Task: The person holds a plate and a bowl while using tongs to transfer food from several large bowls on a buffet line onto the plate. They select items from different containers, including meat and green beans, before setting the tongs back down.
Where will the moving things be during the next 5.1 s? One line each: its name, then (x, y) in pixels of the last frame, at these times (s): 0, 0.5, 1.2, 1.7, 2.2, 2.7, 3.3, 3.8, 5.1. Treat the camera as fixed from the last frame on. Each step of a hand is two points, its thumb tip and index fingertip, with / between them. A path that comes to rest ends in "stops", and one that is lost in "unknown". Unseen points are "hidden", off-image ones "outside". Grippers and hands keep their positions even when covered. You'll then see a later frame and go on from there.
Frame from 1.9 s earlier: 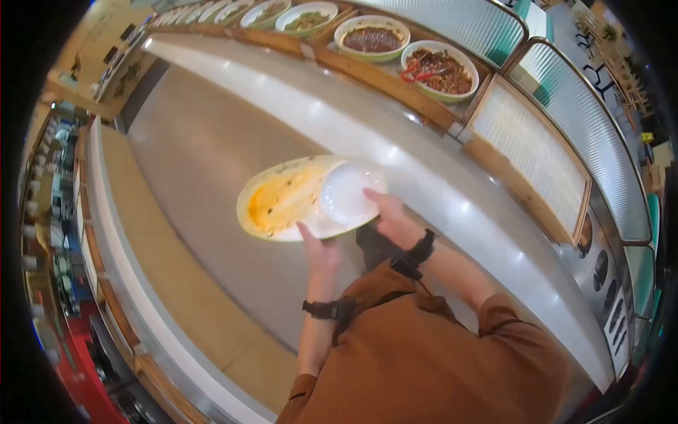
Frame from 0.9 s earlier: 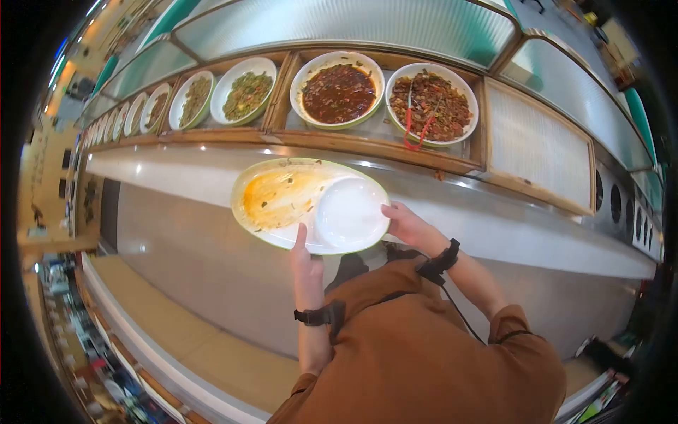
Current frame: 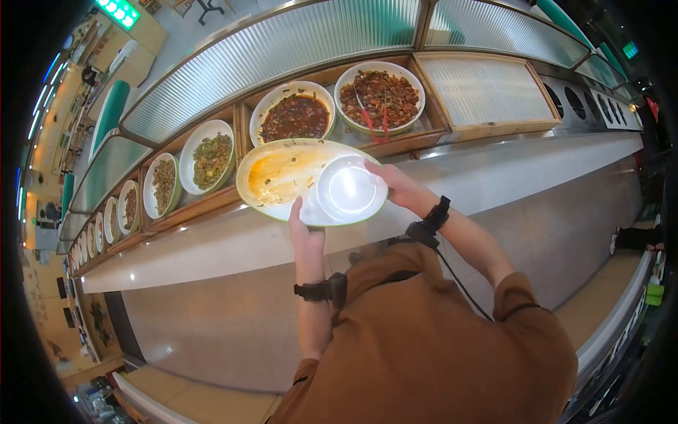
metal tongs with red handles: (373, 114) (373, 114) (366, 111) (397, 106) (390, 102) (388, 99) (390, 74) (377, 77) (389, 77)
left hand: (299, 197)/(304, 189) (321, 194)/(327, 186) (326, 200)/(327, 189) (327, 202)/(325, 190) (327, 203)/(327, 192) stops
right hand: (365, 162)/(355, 170) (375, 152)/(367, 166) (382, 132)/(386, 125) (423, 112)/(427, 103) (417, 106)/(419, 101) (411, 99)/(413, 96) (414, 93)/(423, 88) (387, 92)/(404, 95) (409, 73)/(409, 73)

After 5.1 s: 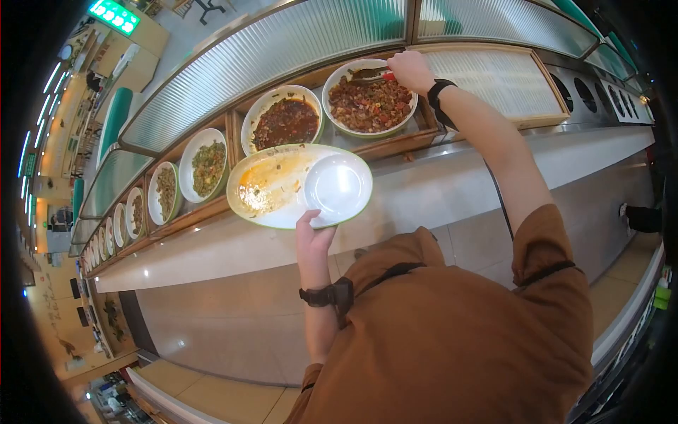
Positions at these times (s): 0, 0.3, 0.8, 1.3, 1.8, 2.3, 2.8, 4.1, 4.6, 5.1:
metal tongs with red handles: (380, 74) (377, 74) (388, 75) (373, 70) (304, 142) (303, 154) (305, 149) (405, 96) (405, 99) (411, 98)
dark brown piece of meat: hidden hidden hidden (338, 64) (274, 164) (280, 177) stops
left hand: (318, 210)/(317, 199) (319, 210)/(317, 197) (321, 209)/(318, 196) (336, 220)/(322, 206) (322, 209)/(323, 197) (322, 209)/(322, 195) (335, 220)/(323, 208) (337, 219)/(322, 209) (328, 208)/(325, 203) (335, 216)/(323, 207)
right hand: (397, 70)/(398, 70) (393, 71)/(394, 70) (407, 93)/(414, 84) (385, 90)/(397, 86) (336, 143)/(339, 129) (337, 149)/(334, 136) (338, 146)/(336, 132) (435, 103)/(434, 95) (436, 107)/(436, 98) (435, 114)/(439, 103)

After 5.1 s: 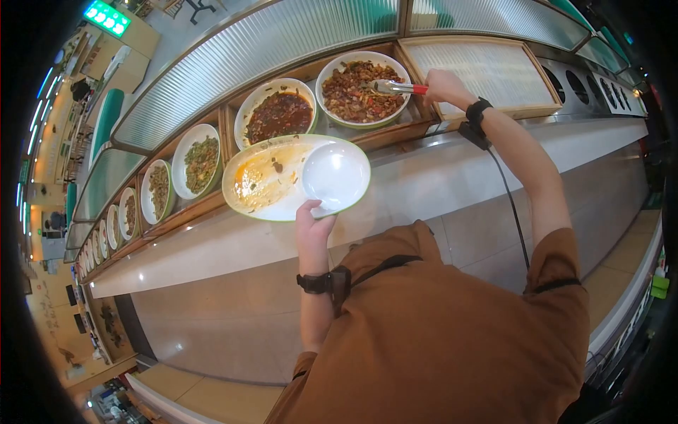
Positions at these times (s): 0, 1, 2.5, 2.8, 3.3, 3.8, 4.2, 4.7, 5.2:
oval white plate with green rim: (297, 177) (296, 177) (296, 178) (297, 177) (291, 180) (293, 179) (291, 180) (286, 182) (276, 207)
small white bowl: (335, 176) (334, 176) (334, 175) (335, 174) (331, 178) (334, 174) (332, 180) (328, 183) (314, 206)
metal tongs with red handles: (405, 88) (404, 88) (411, 90) (405, 83) (323, 111) (309, 142) (337, 111) (435, 146) (420, 128)
dark brown piece of meat: (279, 166) (278, 167) (278, 168) (279, 167) (275, 169) (277, 166) (275, 169) (271, 169) (257, 195)
reddish piece of meat: hidden hidden hidden hidden (283, 128) (281, 165) (284, 163) (281, 163) (264, 189)
left hand: (330, 208)/(319, 199) (322, 201)/(323, 188) (331, 204)/(322, 197) (321, 198)/(318, 196) (338, 212)/(317, 202) (337, 207)/(322, 201) (334, 211)/(318, 205) (313, 207)/(305, 196) (308, 250)/(296, 231)
right hand: (429, 103)/(433, 93) (431, 81)/(431, 78) (439, 102)/(442, 95) (429, 102)/(436, 97) (357, 122)/(360, 106) (336, 130)/(338, 122) (369, 128)/(379, 120) (429, 171)/(435, 174) (419, 154)/(425, 156)

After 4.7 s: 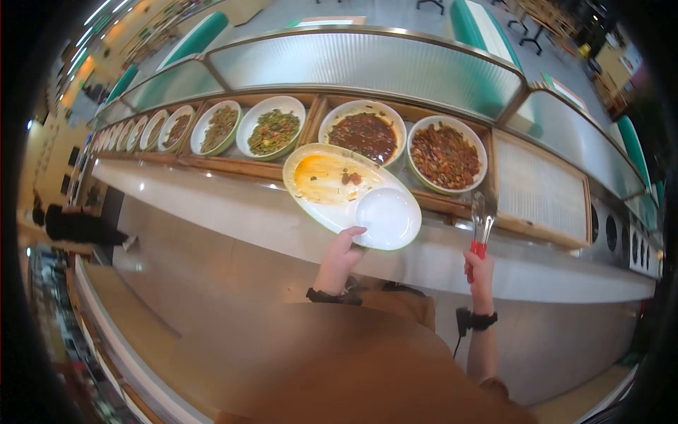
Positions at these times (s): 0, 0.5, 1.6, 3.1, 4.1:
oval white plate with green rim: (352, 196) (326, 211) (267, 174) (269, 171) (273, 171)
small white bowl: (386, 217) (359, 229) (290, 193) (295, 186) (300, 186)
metal tongs with red handles: (481, 233) (477, 213) (397, 209) (382, 153) (392, 139)
dark brown piece of meat: (345, 178) (315, 191) (262, 158) (263, 155) (267, 155)
reddish piece of meat: (356, 178) (325, 190) (269, 159) (271, 154) (275, 154)
left hand: (363, 230)/(359, 217) (332, 263)/(331, 241) (271, 215)/(272, 207) (275, 213)/(278, 200) (279, 213)/(283, 199)
right hand: (466, 251)/(469, 256) (465, 234)/(469, 238) (378, 230)/(384, 235) (400, 145)/(403, 146) (405, 162)/(411, 161)

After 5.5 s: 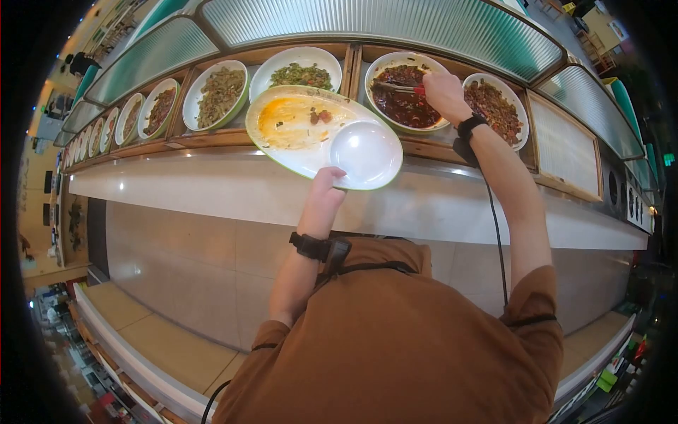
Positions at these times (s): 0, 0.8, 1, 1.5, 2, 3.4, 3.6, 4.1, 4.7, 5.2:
metal tongs with red handles: (404, 88) (434, 88) (435, 92) (392, 80) (350, 111) (456, 92) (451, 96) (459, 93) (433, 98) (456, 91)
small sauce-coated food morsel: hidden hidden (407, 78) (352, 73) (312, 119) (317, 123) stops
right hand: (431, 87)/(431, 87) (443, 111)/(455, 114) (444, 114)/(456, 116) (414, 107)/(426, 103) (384, 107)/(387, 107) (477, 107)/(484, 103) (471, 101)/(474, 99) (478, 110)/(484, 105) (457, 103)/(459, 100) (476, 101)/(479, 96)

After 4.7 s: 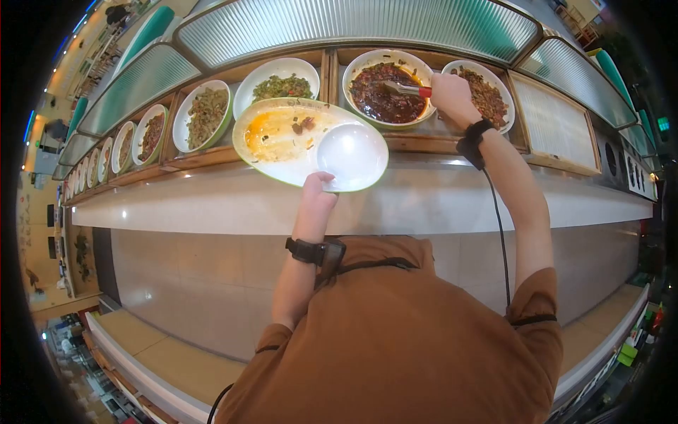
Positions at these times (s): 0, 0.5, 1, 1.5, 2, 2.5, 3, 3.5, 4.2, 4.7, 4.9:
metal tongs with red handles: (411, 91) (433, 81) (398, 84) (399, 79) (401, 86) (399, 82) (402, 78) (397, 86) (399, 91) (403, 86) (403, 86)
right hand: (436, 93)/(438, 90) (454, 88)/(457, 83) (424, 85)/(425, 86) (420, 99)/(432, 92) (426, 87)/(426, 87) (419, 102)/(427, 86) (412, 101)/(433, 91) (412, 97)/(425, 93) (413, 102)/(422, 95) (416, 98)/(429, 103) (416, 98)/(429, 107)

